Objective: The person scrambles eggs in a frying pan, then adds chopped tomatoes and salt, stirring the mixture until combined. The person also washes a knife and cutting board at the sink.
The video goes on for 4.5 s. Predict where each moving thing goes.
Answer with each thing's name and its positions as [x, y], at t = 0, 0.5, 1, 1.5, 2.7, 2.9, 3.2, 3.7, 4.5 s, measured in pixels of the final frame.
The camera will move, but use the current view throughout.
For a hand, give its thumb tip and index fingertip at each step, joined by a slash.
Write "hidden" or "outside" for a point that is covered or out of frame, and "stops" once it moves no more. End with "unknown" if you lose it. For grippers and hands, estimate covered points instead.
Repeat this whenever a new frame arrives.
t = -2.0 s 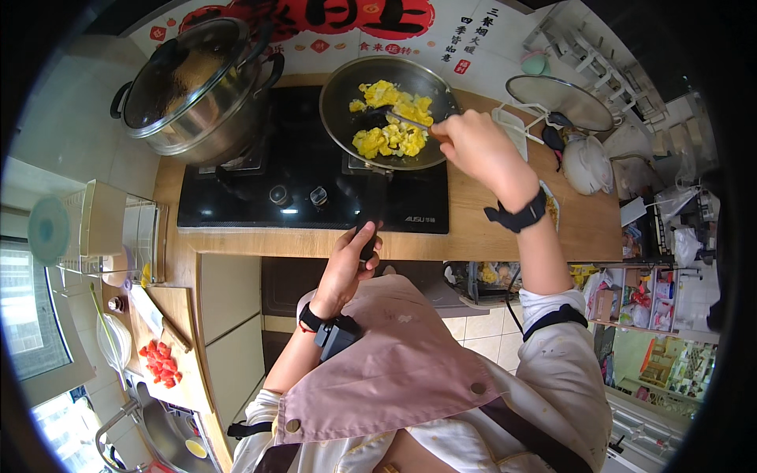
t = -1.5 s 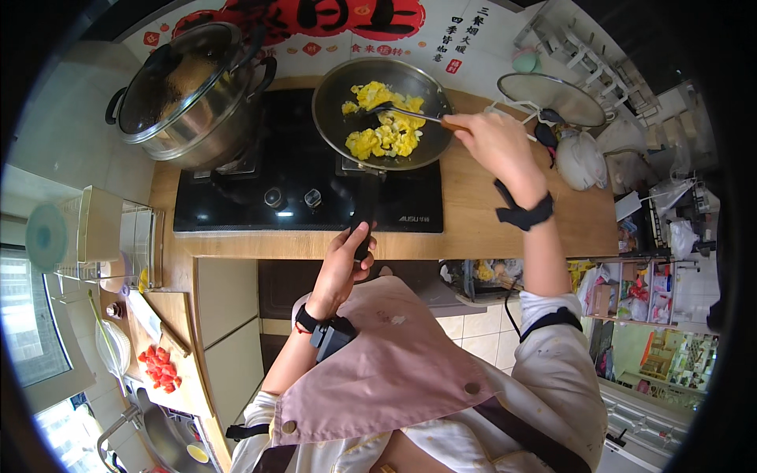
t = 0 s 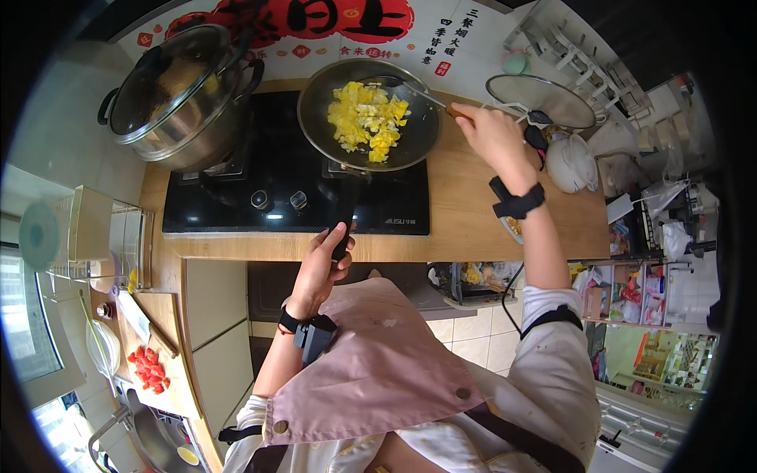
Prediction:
spatula with wooden handle: [428, 97] [416, 111] [432, 135] [429, 147] [414, 154] [398, 139] [409, 137] [427, 146] [418, 132]
scrambled eggs: [368, 118] [367, 124] [371, 135] [370, 116] stops
right hand: [465, 125]/[462, 114] [454, 121]/[448, 111] [478, 171]/[467, 156] [474, 171]/[466, 157] [450, 174]/[441, 163] [442, 167]/[434, 159] [459, 173]/[448, 158] [466, 171]/[459, 156] [455, 163]/[449, 149]

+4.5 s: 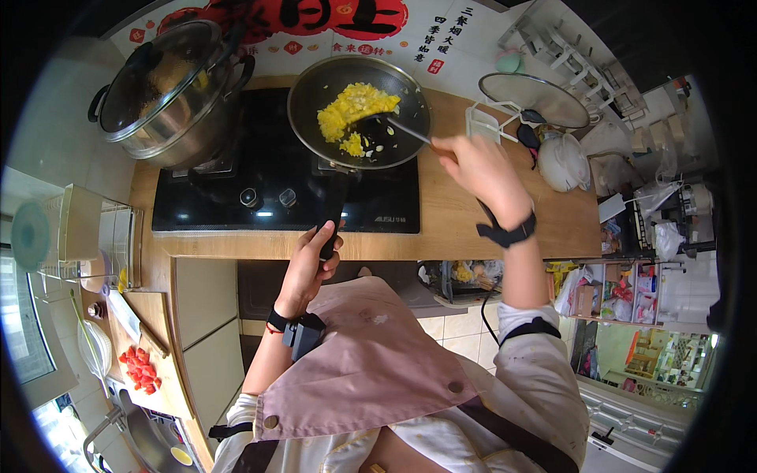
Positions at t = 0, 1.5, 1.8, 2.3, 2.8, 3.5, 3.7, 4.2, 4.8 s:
spatula with wooden handle: [409, 130] [403, 150] [395, 133] [405, 137] [416, 146] [399, 124] [423, 103] [408, 108] [442, 119]
scrambled eggs: [356, 111] [344, 108] [341, 108] [344, 107] [341, 109] [349, 115] [355, 124] stops
left hand: [329, 221]/[343, 225] outside outside outside [370, 258]/[391, 233] [342, 218]/[342, 228] stops
right hand: [446, 162]/[440, 147] [448, 188]/[437, 164] [437, 173]/[429, 152] [452, 174]/[444, 155] [468, 182]/[459, 161] [436, 149]/[430, 134] [462, 134]/[457, 118] [440, 133]/[437, 122] [472, 154]/[470, 140]

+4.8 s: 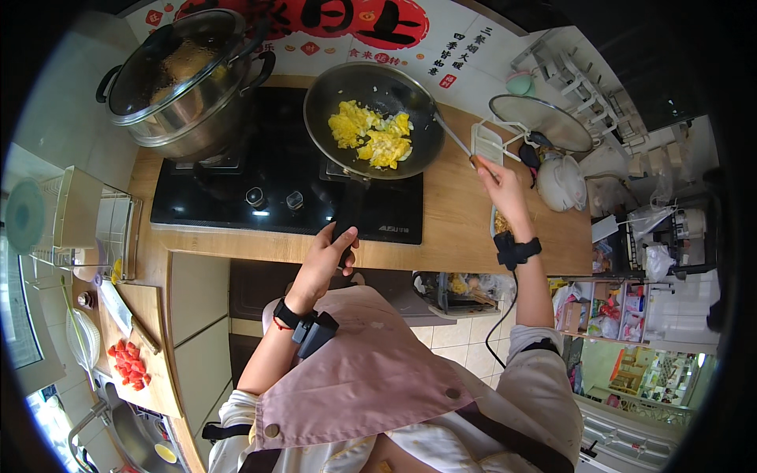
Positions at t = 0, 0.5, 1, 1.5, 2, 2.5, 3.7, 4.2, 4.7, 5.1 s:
spatula with wooden handle: [453, 135] [463, 140] [434, 138] [420, 149] [397, 135] [407, 132] [441, 143] [440, 135] [428, 130] [415, 123]
right hand: [480, 171]/[478, 157] [489, 178]/[487, 164] [468, 184]/[466, 167] [464, 182]/[456, 164] [441, 162]/[431, 146] [440, 150]/[428, 134] [484, 173]/[477, 156] [480, 165]/[471, 146] [470, 156]/[462, 140] [460, 154]/[450, 137]

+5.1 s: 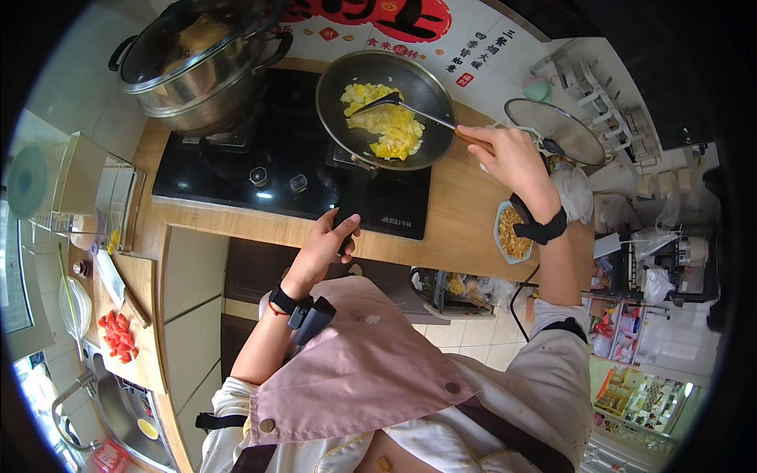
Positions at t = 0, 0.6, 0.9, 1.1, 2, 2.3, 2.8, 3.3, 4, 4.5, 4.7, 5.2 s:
spatula with wooden handle: [428, 116] [446, 138] [445, 144] [442, 131] [444, 138] [416, 135] [421, 168] stops
cleaver with wooden handle: [115, 284] [115, 284] [115, 284] [115, 284] [115, 284] [115, 284] [115, 284] [130, 293] [125, 334] [118, 328] [117, 322] [217, 199]
large pile of chopped tomatoes: [118, 336] [118, 336] [118, 336] [118, 336] [118, 336] [118, 336] [118, 336] [118, 336] [117, 331] [108, 328] [103, 320] [186, 172]
left hand: [357, 215]/[356, 223] [357, 214]/[354, 224] [358, 214]/[353, 215] [357, 213]/[353, 216] [338, 208]/[340, 202] [260, 243]/[269, 238] [151, 363]/[149, 363] [128, 333]/[114, 349] [131, 326]/[116, 333] [119, 321]/[102, 329] [117, 315]/[98, 322] [222, 184]/[180, 169]
right hand: [471, 151]/[462, 134] [496, 171]/[488, 153] [492, 174]/[485, 155] [477, 160]/[474, 143] [477, 185]/[472, 164] [441, 175]/[438, 155] [179, 300]/[171, 285] [162, 294]/[166, 282] [166, 342]/[150, 323] [160, 343]/[145, 322] [160, 341]/[146, 317] [258, 269]/[263, 223]

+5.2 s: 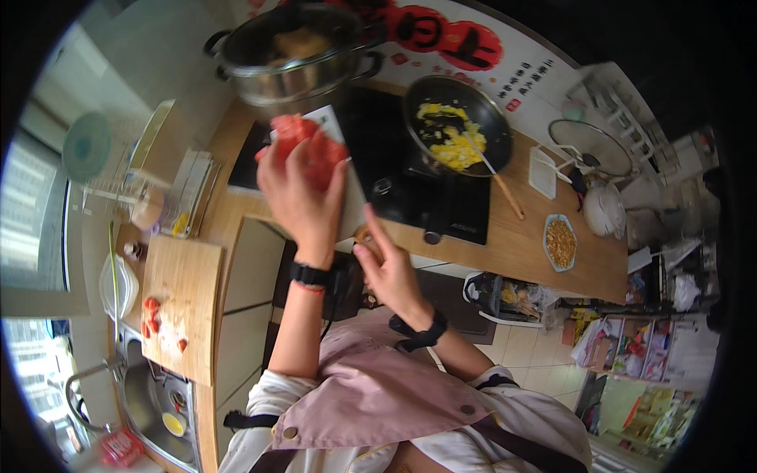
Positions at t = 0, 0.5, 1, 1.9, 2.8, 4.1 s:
cleaver with wooden handle: [343, 171] [501, 135] [483, 112] [146, 319] [162, 333] [374, 133]
large pile of chopped tomatoes: [307, 148] [468, 123] [435, 140] stops
small bunch of tomato pieces: [153, 318] [153, 318] [153, 318] [159, 325] [179, 319] hidden
left hand: [339, 164]/[305, 143] [465, 122]/[446, 102] [368, 157]/[364, 131] [176, 333]/[147, 336] [184, 318]/[165, 311] [369, 227]/[382, 233]
right hand: [359, 247]/[370, 205] [498, 175]/[506, 147] [508, 177]/[523, 152] [191, 304]/[171, 302] [209, 353]/[210, 333] [400, 204]/[404, 174]

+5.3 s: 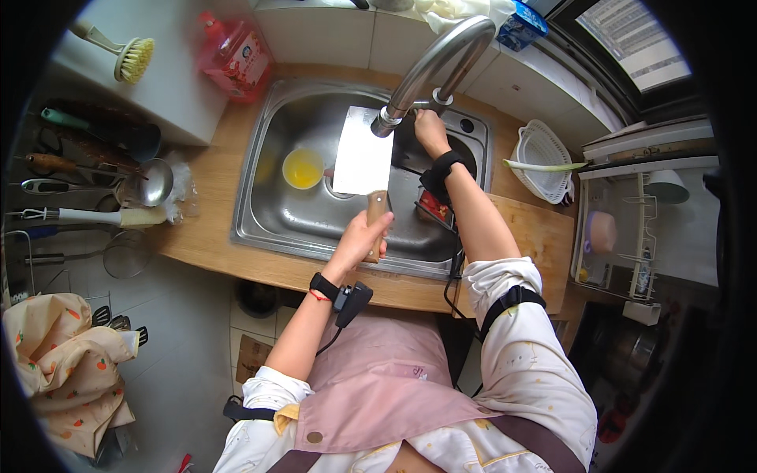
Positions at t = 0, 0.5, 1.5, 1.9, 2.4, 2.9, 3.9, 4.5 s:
cleaver with wooden handle: [365, 161] [359, 155] [353, 150] [350, 159] [397, 187] [352, 179] [355, 147] [379, 200]
left hand: [391, 213]/[384, 224] [387, 204]/[379, 217] [361, 204]/[361, 212] [344, 158]/[353, 150] [345, 158]/[355, 158] [328, 163]/[340, 163] [367, 167]/[351, 138] [297, 198]/[269, 178]
right hand: [417, 108]/[417, 120] [413, 108]/[411, 119] [374, 190]/[370, 181] [388, 203]/[373, 190] [436, 227]/[413, 214] [396, 217]/[380, 204] [394, 181]/[384, 190] [423, 214]/[425, 204]

